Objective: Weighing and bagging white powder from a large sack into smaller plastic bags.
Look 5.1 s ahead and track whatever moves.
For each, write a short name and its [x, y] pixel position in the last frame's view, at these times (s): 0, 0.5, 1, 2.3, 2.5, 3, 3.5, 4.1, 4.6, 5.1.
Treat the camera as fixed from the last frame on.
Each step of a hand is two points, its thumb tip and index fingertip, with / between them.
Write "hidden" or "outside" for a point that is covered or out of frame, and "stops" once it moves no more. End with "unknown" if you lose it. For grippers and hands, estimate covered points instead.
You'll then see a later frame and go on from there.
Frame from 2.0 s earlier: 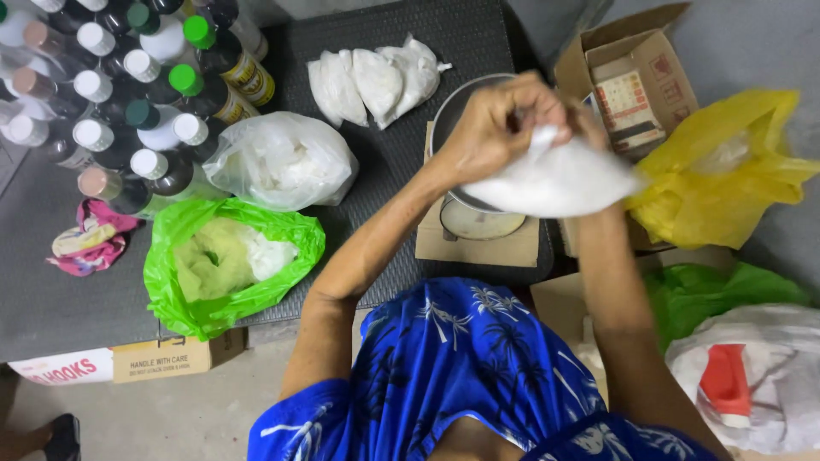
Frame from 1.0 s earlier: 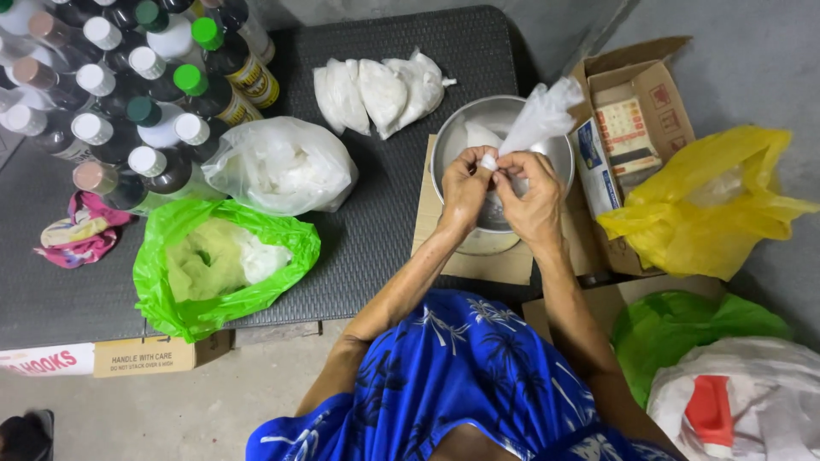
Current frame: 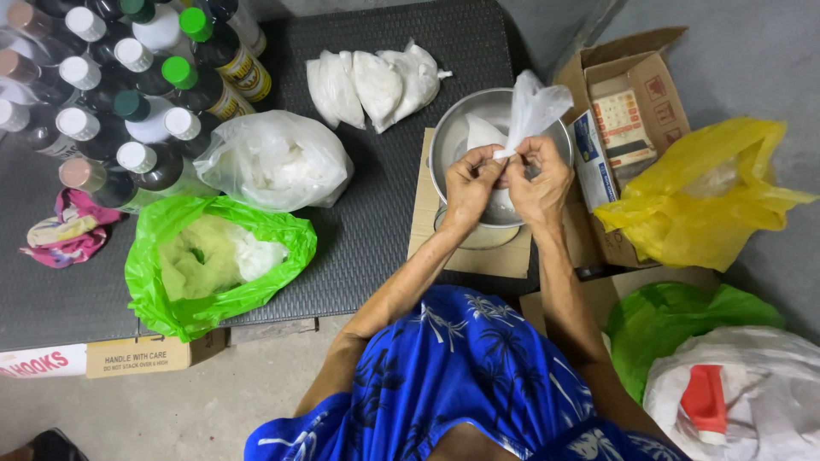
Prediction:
small filled bag of white powder: [495, 156] [498, 159] [484, 155] [332, 168] [346, 163] [374, 50] [376, 55] [360, 92] stops
small clear plastic bag: hidden hidden hidden hidden hidden hidden hidden [281, 151] [292, 164] [338, 158]
left hand: [501, 157]/[506, 151] [500, 156]/[509, 154] [485, 148]/[491, 146] [335, 168]/[314, 151] [345, 165]/[323, 143] [374, 62]/[354, 46] [361, 116]/[367, 104] [269, 158]/[272, 160] [258, 162]/[269, 158] [258, 167]/[256, 145]
right hand: [514, 155]/[520, 148] [511, 152]/[515, 141] [498, 155]/[500, 152] [349, 198]/[364, 126] [361, 184]/[382, 129] [382, 84]/[407, 36] [388, 98]/[386, 56] [303, 151]/[295, 119] [297, 174]/[297, 138] [379, 150]/[382, 147]

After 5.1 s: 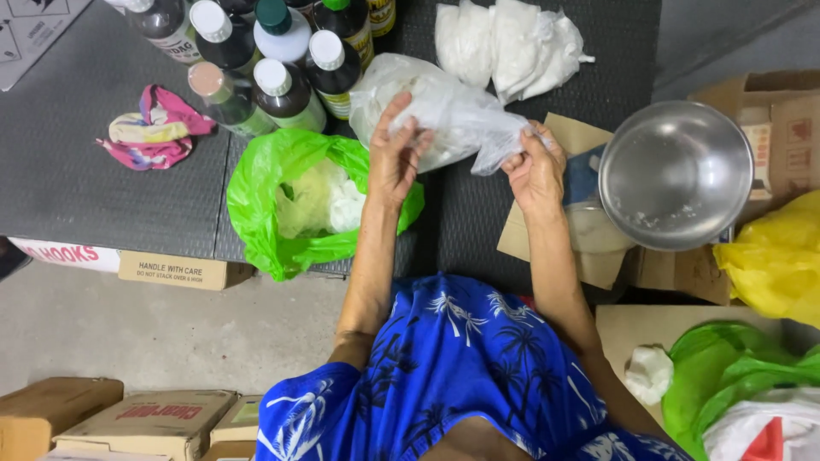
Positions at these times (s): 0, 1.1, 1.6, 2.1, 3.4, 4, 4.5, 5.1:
small clear plastic bag: [484, 131] [488, 176] [498, 196] [524, 202] [513, 220] [535, 233] [571, 246] [604, 273]
left hand: [407, 123]/[404, 97] [493, 191]/[497, 191] [468, 179]/[476, 181] [502, 187]/[502, 184] [477, 201]/[487, 197] [520, 234]/[523, 222] [550, 220]/[554, 213] [578, 237]/[590, 223]
right hand: [526, 130]/[528, 128] [519, 202]/[520, 185] [533, 197]/[533, 197] [559, 195]/[549, 189] [556, 214]/[542, 209] [580, 219]/[562, 211] [611, 252]/[604, 248] [620, 306]/[631, 289]

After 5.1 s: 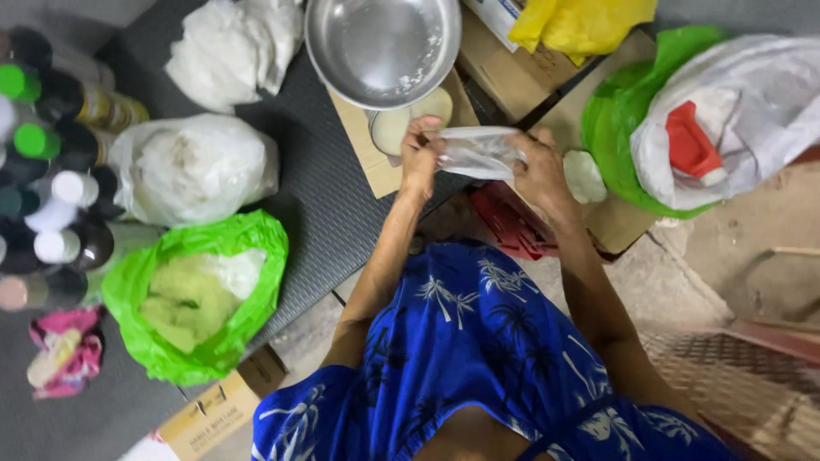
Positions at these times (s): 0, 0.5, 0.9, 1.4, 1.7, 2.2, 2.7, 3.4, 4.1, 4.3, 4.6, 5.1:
small clear plastic bag: [478, 151] [495, 151] [476, 94] [380, 41] [385, 42] [382, 76] stops
red plastic scoop: [692, 142] [692, 142] [692, 142] [692, 142] [692, 142] [692, 142] [637, 130] [692, 160] [647, 162] [632, 149] [670, 170] [644, 166]
left hand: [440, 142]/[436, 124] [456, 167]/[462, 129] [417, 126]/[434, 87] [364, 66]/[344, 34] [373, 82]/[360, 49] [475, 51]/[470, 23] [635, 133]/[637, 87] [651, 134]/[639, 109] [621, 155]/[618, 128] [623, 154]/[618, 122] [704, 119]/[746, 45] [739, 94]/[760, 72]
right hand: [511, 165]/[503, 146] [541, 172]/[520, 149] [520, 101]/[515, 73] [435, 48]/outside [429, 45]/[403, 14] [622, 109]/[632, 97] [626, 155]/[640, 147] [705, 160]/[713, 152] [655, 170]/[666, 167] [633, 162]/[646, 170] [670, 172]/[694, 172] [644, 169]/[660, 174]

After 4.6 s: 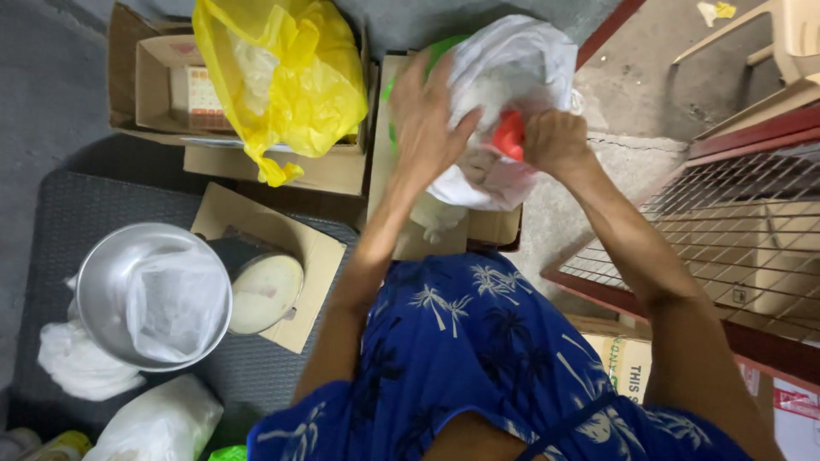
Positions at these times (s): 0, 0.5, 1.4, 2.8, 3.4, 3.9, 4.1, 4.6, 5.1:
red plastic scoop: [510, 134] [489, 146] [540, 134] [471, 133] [504, 136] [517, 125] [522, 116] [534, 117] [509, 120]
left hand: [475, 115]/[446, 53] [507, 44]/[506, 17] [502, 88]/[507, 32] [451, 145]/[420, 111] [474, 147]/[458, 111] [438, 132]/[418, 109] [479, 130]/[464, 98] [446, 120]/[427, 101] [387, 180]/[376, 158]
right hand: [512, 135]/[531, 120] [491, 146]/[508, 139] [557, 136]/[558, 135] [476, 142]/[481, 127] [516, 148]/[529, 141] [541, 142]/[557, 140] [536, 136]/[550, 133] [562, 134]/[582, 126] [551, 142]/[575, 139]

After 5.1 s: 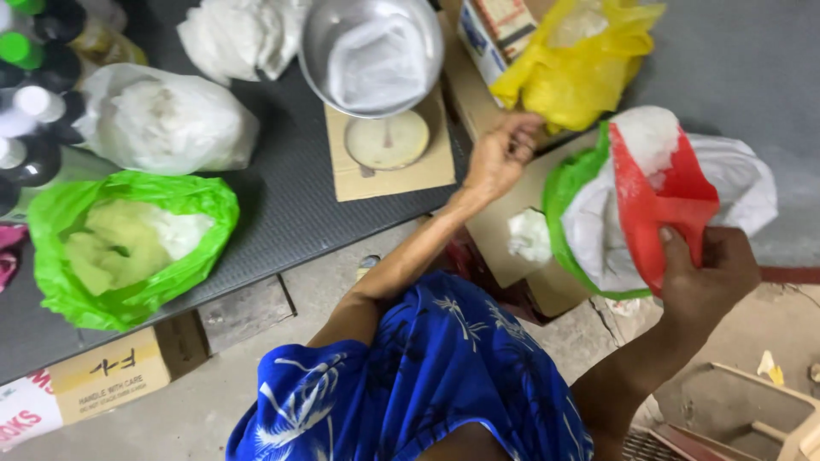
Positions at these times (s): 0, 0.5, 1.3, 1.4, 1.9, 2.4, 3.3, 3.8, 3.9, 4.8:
small clear plastic bag: [377, 64] [351, 73] [344, 76] [344, 74] [350, 72] [352, 74] [356, 69] [367, 59] stops
red plastic scoop: [660, 192] [461, 124] [374, 76] [379, 69] [361, 56] [365, 63] [364, 51] [510, 114] [566, 149] [632, 238]
left hand: [525, 146]/[539, 124] [337, 89]/[314, 44] [326, 55]/[330, 52] [327, 57]/[332, 55] [325, 57]/[330, 55] [321, 54]/[325, 49] [325, 54]/[329, 40] [324, 53]/[301, 14] [338, 63]/[324, 29] [600, 217]/[592, 165]
right hand: [667, 236]/[686, 250] [487, 150]/[509, 146] [389, 82]/[389, 52] [393, 73]/[387, 42] [381, 58]/[369, 37] [380, 45]/[366, 41] [390, 61]/[384, 44] [544, 141]/[561, 134] [599, 179]/[618, 176] [646, 241]/[644, 230]

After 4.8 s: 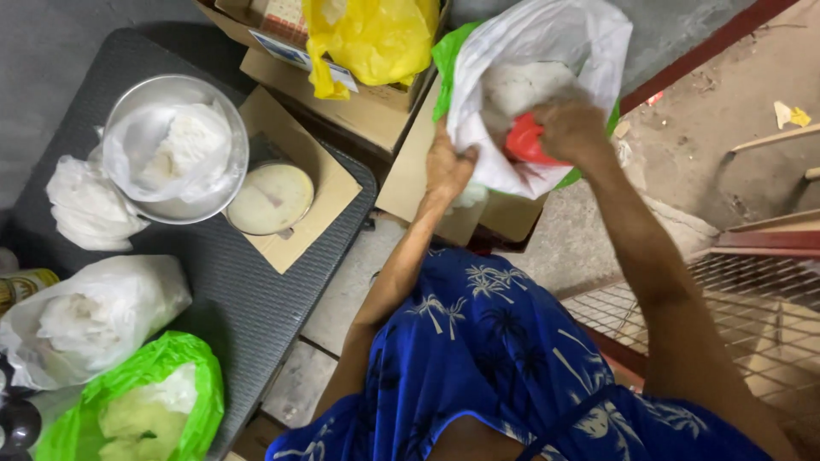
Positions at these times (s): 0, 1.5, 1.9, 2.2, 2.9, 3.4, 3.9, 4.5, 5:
small clear plastic bag: [170, 150] [170, 150] [170, 150] [170, 150] [170, 150] [170, 150] [198, 172] [197, 172] [191, 166]
red plastic scoop: [530, 138] [547, 105] [545, 105] [568, 93] [582, 69] [337, 142] [182, 174] [156, 168] [173, 171]
left hand: [481, 145]/[445, 104] [471, 128]/[451, 101] [467, 128]/[453, 99] [468, 132]/[446, 105] [412, 159]/[403, 129] [173, 203]/[132, 192] [157, 175]/[161, 165] [142, 171]/[152, 160] [143, 172]/[150, 160]
right hand: [542, 134]/[535, 125] [570, 129]/[585, 126] [568, 125]/[583, 123] [602, 127]/[620, 123] [623, 119]/[637, 108] [385, 150]/[396, 134] [210, 166]/[198, 154] [183, 153]/[169, 156] [199, 168]/[182, 156]

